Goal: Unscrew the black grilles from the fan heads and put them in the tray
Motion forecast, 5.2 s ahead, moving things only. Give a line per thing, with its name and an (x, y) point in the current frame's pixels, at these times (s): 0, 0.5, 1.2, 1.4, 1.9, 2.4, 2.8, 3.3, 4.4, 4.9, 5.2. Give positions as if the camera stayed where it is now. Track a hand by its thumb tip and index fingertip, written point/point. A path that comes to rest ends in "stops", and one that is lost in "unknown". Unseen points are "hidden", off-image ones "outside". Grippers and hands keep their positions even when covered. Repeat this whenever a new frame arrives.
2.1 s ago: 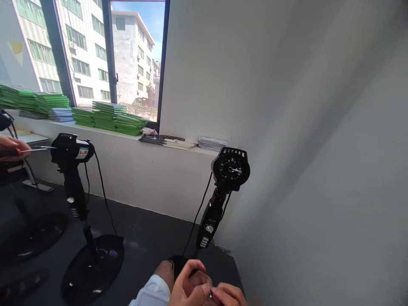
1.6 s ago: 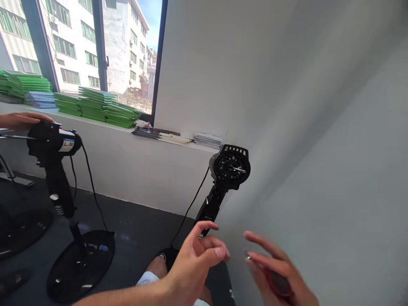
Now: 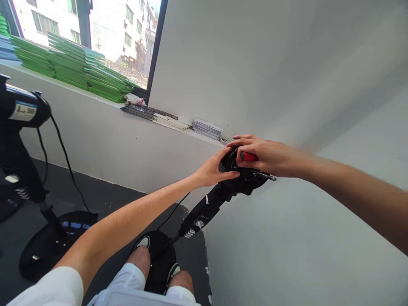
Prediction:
red-handled screwdriver: (251, 158) (245, 154) (284, 143) (334, 143) (359, 153) (340, 164) (304, 156) (294, 153) (282, 179) (282, 176) (285, 173)
left hand: (239, 174)/(236, 147) (233, 166)/(236, 157) (236, 162)/(237, 163) (238, 164)/(239, 162) (238, 162)/(239, 162) (236, 164)/(238, 163) (235, 165)/(239, 162) (237, 165)/(240, 161) (233, 163)/(238, 161) stops
right hand: (240, 163)/(244, 167) (236, 160)/(239, 157) (264, 134)/(271, 145) (335, 106)/(334, 141) (380, 90)/(390, 146) (339, 121)/(362, 167) (306, 126)/(315, 159) (292, 127)/(304, 158) (277, 188)/(299, 198) (272, 174)/(300, 187) (271, 171)/(304, 184)

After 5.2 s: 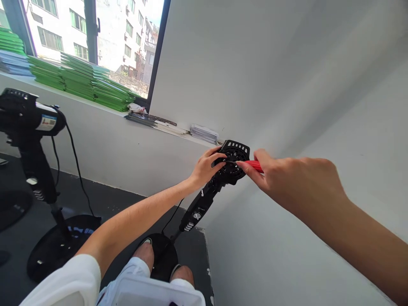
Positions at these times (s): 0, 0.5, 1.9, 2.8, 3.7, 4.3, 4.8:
red-handled screwdriver: (252, 165) (251, 161) (247, 157) (255, 156) (248, 158) stops
left hand: (223, 162)/(227, 158) (221, 162)/(226, 158) (221, 146)/(228, 137) (220, 147)/(225, 136) stops
right hand: (241, 164)/(265, 172) (238, 157)/(260, 164) (243, 158)/(251, 153) (247, 156)/(255, 154) (246, 161)/(252, 156) (242, 159)/(250, 154) (245, 162)/(251, 154)

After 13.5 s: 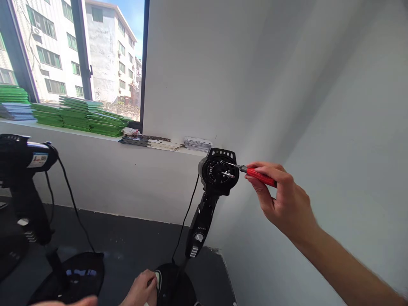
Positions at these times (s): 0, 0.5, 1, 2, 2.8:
red-handled screwdriver: (256, 174) (245, 163) (243, 165) (268, 183) (259, 183)
right hand: (249, 177)/(251, 171) (242, 164)/(247, 165) (238, 167)/(249, 169) (265, 180)/(269, 180) (251, 184)/(263, 185)

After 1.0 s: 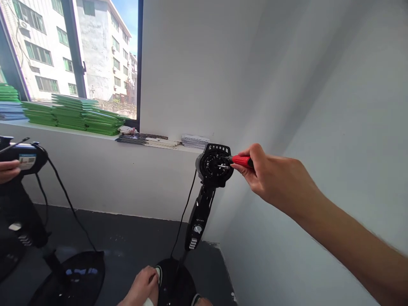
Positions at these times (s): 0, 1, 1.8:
red-handled screwdriver: (240, 161) (265, 177) (256, 178)
right hand: (235, 162)/(246, 164) (262, 175)/(266, 174) (248, 179)/(260, 180)

